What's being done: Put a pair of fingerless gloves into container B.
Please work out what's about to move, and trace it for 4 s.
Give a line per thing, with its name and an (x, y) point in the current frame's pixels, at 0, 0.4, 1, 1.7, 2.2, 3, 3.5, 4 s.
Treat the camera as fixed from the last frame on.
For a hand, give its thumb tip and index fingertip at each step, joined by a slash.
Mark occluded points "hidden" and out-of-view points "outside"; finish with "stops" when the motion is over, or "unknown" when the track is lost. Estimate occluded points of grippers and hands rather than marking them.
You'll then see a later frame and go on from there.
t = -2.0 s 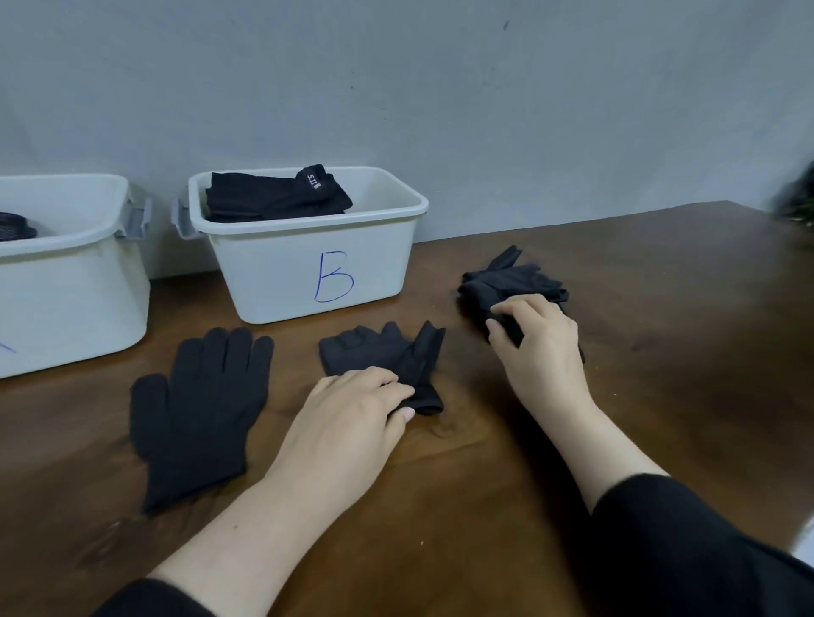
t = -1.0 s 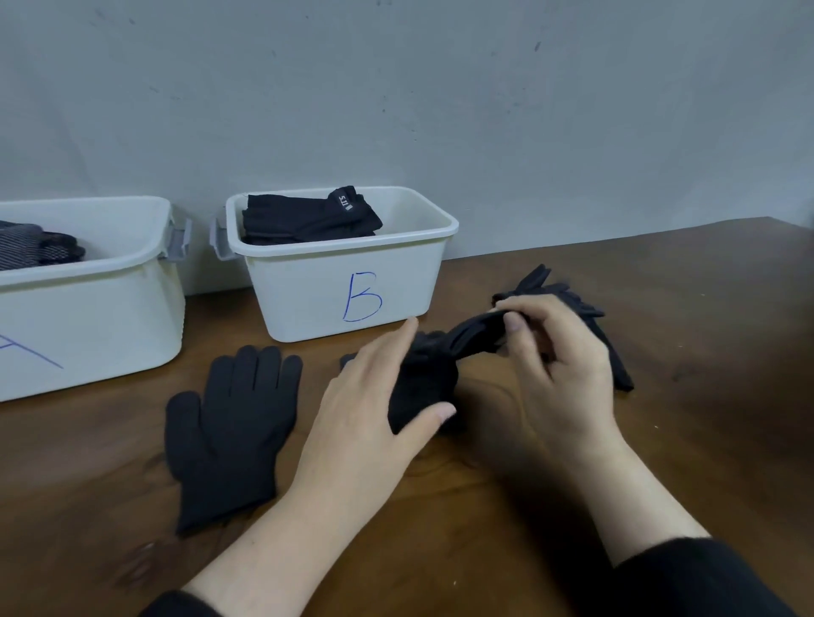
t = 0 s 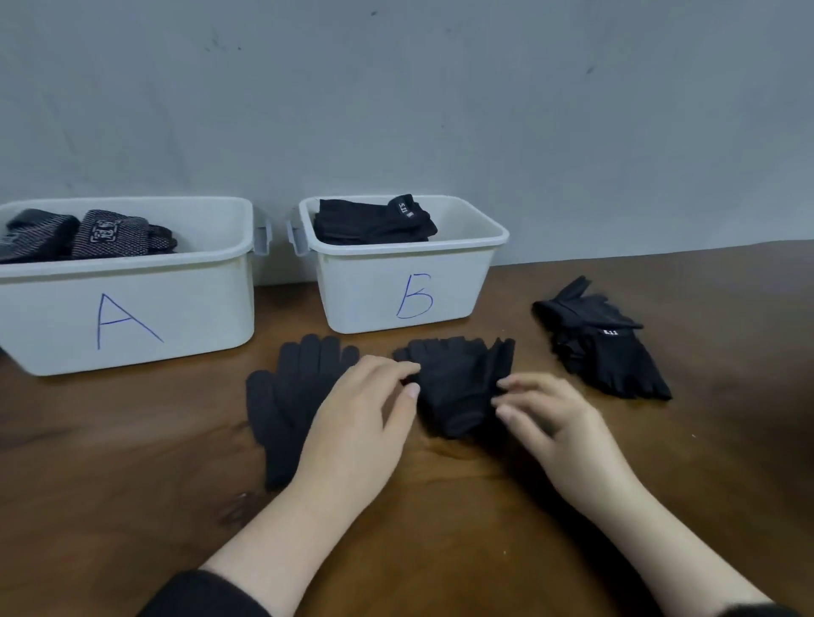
black fingerless glove: (455, 379) (452, 373) (418, 372) (390, 357) stops
black fingerless glove: (582, 309) (582, 309) (582, 309) (582, 309) (653, 310) (630, 317) (476, 429) (450, 456)
black fingerless glove: (613, 360) (613, 360) (613, 360) (597, 361) (609, 334) (616, 421) (558, 451) (547, 401)
left hand: (413, 383)/(421, 362) (457, 428)/(457, 383) (459, 418)/(444, 380) (441, 399)/(427, 371) (482, 415)/(477, 385) (512, 389)/(494, 327) (465, 400)/(447, 392) (410, 425)/(422, 406)
right hand: (501, 410)/(490, 406) (489, 361)/(500, 402) (480, 360)/(477, 357) (626, 358)/(616, 349) (676, 282)/(672, 280) (618, 242)/(615, 237) (550, 349)/(541, 346) (535, 416)/(528, 405)

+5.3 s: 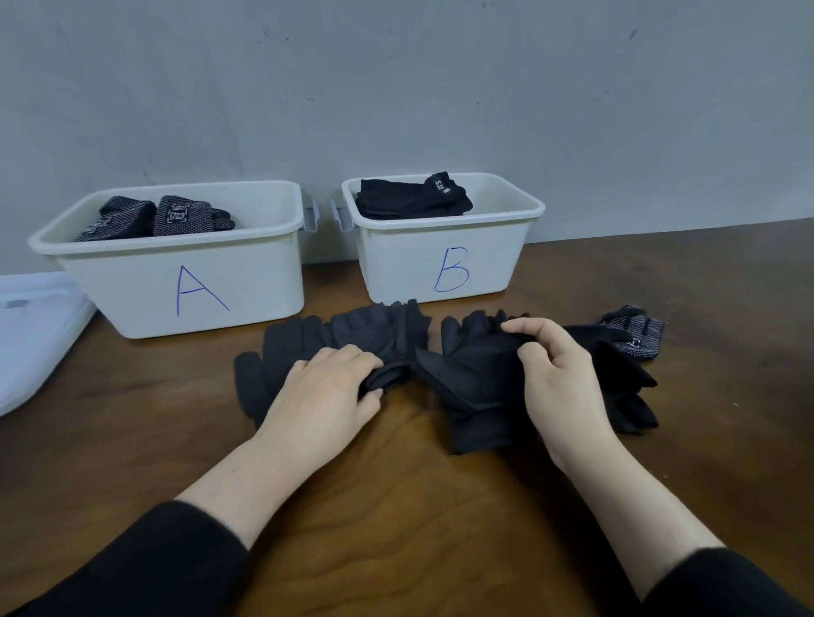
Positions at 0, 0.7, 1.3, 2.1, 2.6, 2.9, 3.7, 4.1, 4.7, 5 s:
black fingerless glove: (379, 338) (323, 350) (444, 312) (443, 371) (456, 374) (465, 358) (447, 327) (498, 187) (422, 197) (399, 198)
black fingerless glove: (481, 379) (427, 372) (438, 403) (438, 403) (454, 422) (423, 385) (383, 286) (436, 139) (403, 208) (384, 206)
left hand: (383, 383)/(384, 363) (308, 365)/(318, 374) (369, 338)/(395, 320) (387, 372)/(408, 354) (407, 393)/(433, 375) (387, 355)/(396, 341) (382, 323)/(385, 303) (324, 229)/(341, 210) (330, 232)/(351, 213) (349, 258)/(362, 237)
right hand: (533, 347)/(502, 330) (421, 397)/(422, 395) (470, 299)/(448, 283) (454, 417)/(437, 386) (461, 350)/(473, 343) (472, 334)/(453, 316) (449, 279)/(433, 290) (496, 143)/(489, 144) (431, 164)/(451, 145) (399, 185)/(390, 181)

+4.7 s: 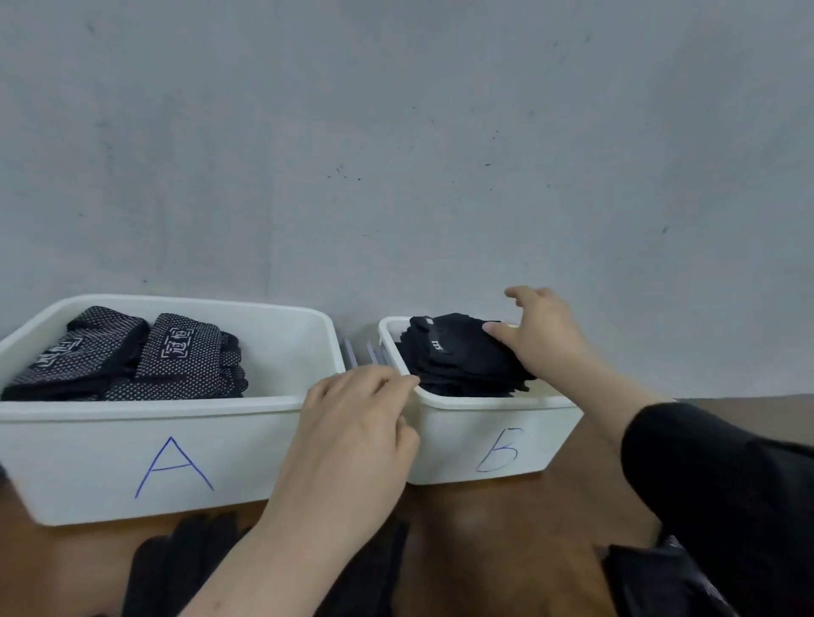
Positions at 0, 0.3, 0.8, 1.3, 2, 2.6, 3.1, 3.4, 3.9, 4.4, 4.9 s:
black fingerless glove: (374, 569) (374, 569) (374, 569) (374, 569) (374, 569) (374, 569) (374, 569) (374, 569) (350, 595) (400, 577) (559, 566)
black fingerless glove: (463, 350) (446, 354) (471, 354) stops
black fingerless glove: (655, 583) (655, 583) (655, 583) (626, 582) outside outside outside outside (481, 593) (469, 586) (469, 586)
black dotted full-finger glove: (713, 565) (713, 565) (713, 565) (713, 565) (541, 531) (527, 532) (608, 541) stops
left hand: (392, 420)/(412, 388) (405, 449)/(415, 413) (415, 436)/(425, 398) outside outside outside/(534, 564) outside/(494, 588) outside outside/(381, 596) (394, 595)/(387, 571) outside
right hand: (486, 324)/(503, 304) (455, 346)/(438, 334) (466, 309)/(458, 294) outside/(653, 594) outside/(613, 591) (556, 580)/(575, 576) (633, 545)/(652, 534) outside outside/(503, 577) outside/(527, 601) (586, 548)/(568, 525)

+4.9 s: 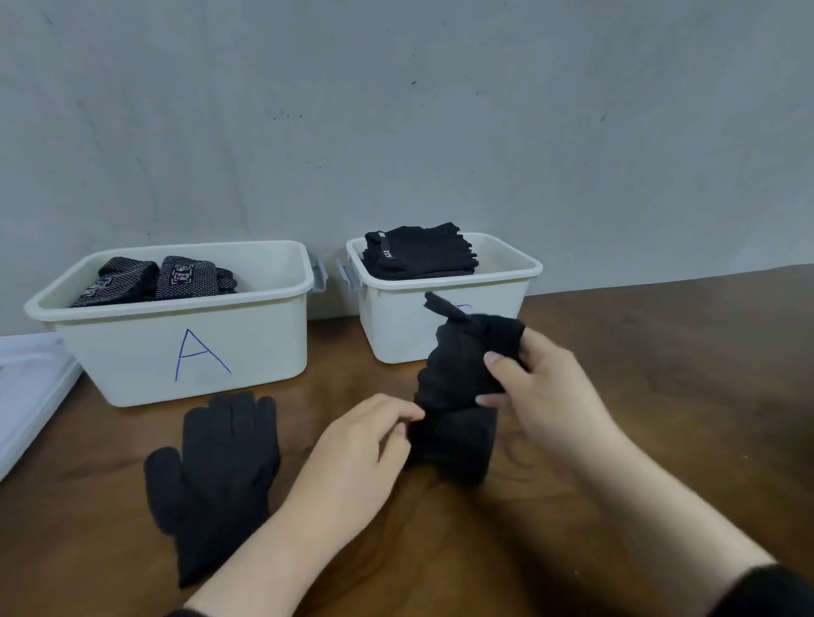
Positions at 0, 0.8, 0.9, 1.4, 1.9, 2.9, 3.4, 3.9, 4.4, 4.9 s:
black fingerless glove: (463, 360) (446, 406) (446, 406) (453, 409) (458, 411) (412, 378) (423, 192) (407, 246) (409, 254) (420, 243)
black fingerless glove: (454, 443) (454, 443) (454, 443) (454, 443) (430, 408) (395, 397) (424, 215) (403, 257) (409, 267) (418, 264)
left hand: (406, 421)/(433, 406) (427, 462)/(437, 441) (431, 463)/(440, 441) (434, 462)/(442, 424) (431, 457)/(449, 425) (388, 339)/(380, 323) (344, 225)/(339, 190) (403, 268)/(393, 229) (401, 274)/(389, 244) (518, 431)/(512, 399)
right hand: (490, 353)/(476, 340) (449, 461)/(441, 425) (453, 456)/(446, 425) (470, 440)/(454, 435) (478, 407)/(489, 374) (450, 392)/(442, 369) (465, 178)/(458, 170) (419, 239)/(409, 226) (418, 241)/(403, 239) (539, 418)/(538, 398)

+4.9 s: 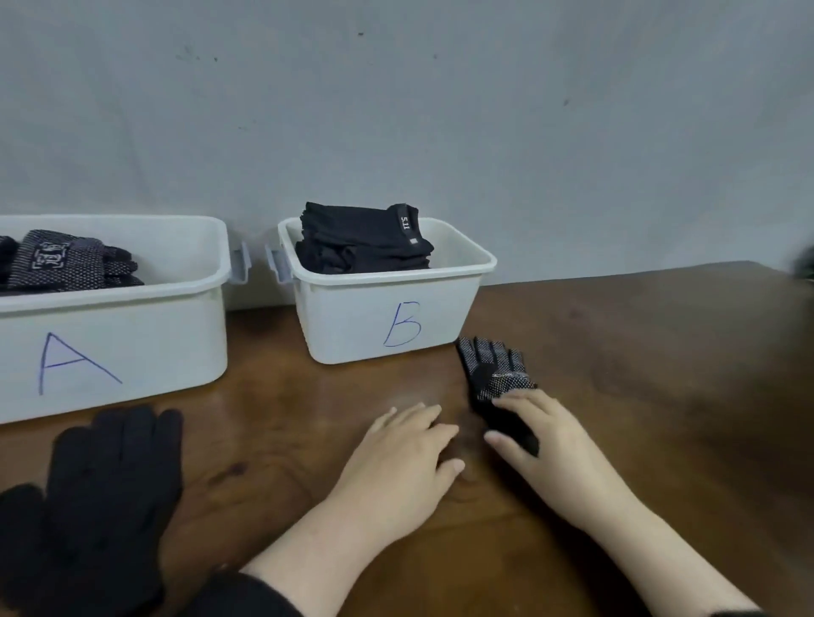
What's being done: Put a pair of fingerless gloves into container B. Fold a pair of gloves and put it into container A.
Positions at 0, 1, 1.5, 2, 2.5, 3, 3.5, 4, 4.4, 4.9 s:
black dotted full-finger glove: (99, 509) (99, 509) (99, 509) (147, 467) (211, 405) (369, 368) (335, 391) (329, 436) (327, 434) (322, 443)
black dotted full-finger glove: (499, 384) (335, 449) (254, 525) (191, 607) (191, 607) (191, 607) (191, 607) (191, 607) (191, 607) outside
left hand: (462, 446)/(458, 408) (212, 489)/(246, 456) (136, 498)/(173, 475) outside/(137, 561) (137, 446)/(155, 465) (166, 437)/(195, 441) (184, 445)/(209, 447) (284, 532)/(294, 502) (284, 514)/(281, 519) (293, 582)/(305, 538)
right hand: (485, 432)/(485, 406) (379, 357)/(345, 342) (357, 526)/(352, 515) (293, 560)/(293, 553) (303, 473)/(286, 450) (325, 335)/(357, 335) (308, 443)/(290, 432) (349, 505)/(339, 513) (370, 487)/(357, 494) (338, 586)/(329, 533)

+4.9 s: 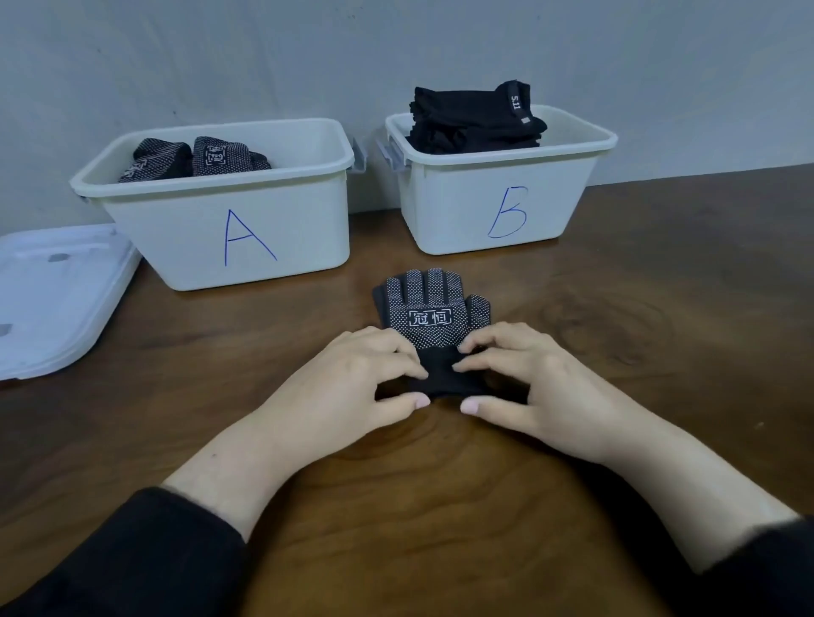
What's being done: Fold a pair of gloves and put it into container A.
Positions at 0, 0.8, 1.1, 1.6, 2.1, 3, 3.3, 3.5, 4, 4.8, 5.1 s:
black dotted full-finger glove: (432, 323) (430, 302) (429, 303) (427, 298) (430, 316) (421, 316) (396, 274) (369, 278) (327, 248) (200, 41) (171, 136)
black dotted full-finger glove: (435, 366) (432, 315) (431, 312) (429, 306) (427, 309) (410, 309) (377, 269) (343, 273) (292, 244) (198, 49) (156, 138)
left hand: (430, 394)/(432, 374) (424, 335)/(417, 338) (420, 326)/(420, 293) (431, 346)/(436, 303) (406, 316)/(408, 288) (346, 272)/(359, 279) (356, 259)/(377, 270) (353, 258)/(371, 261) (317, 214)/(345, 222) (105, 148)/(116, 151) (124, 174)/(109, 155)
right hand: (466, 403)/(452, 373) (463, 336)/(466, 327) (459, 331)/(453, 309) (462, 337)/(445, 320) (456, 310)/(449, 300) (417, 319)/(416, 310) (409, 272)/(408, 269) (382, 276)/(383, 262) (350, 228)/(354, 246) (240, 37)/(233, 49) (202, 130)/(226, 134)

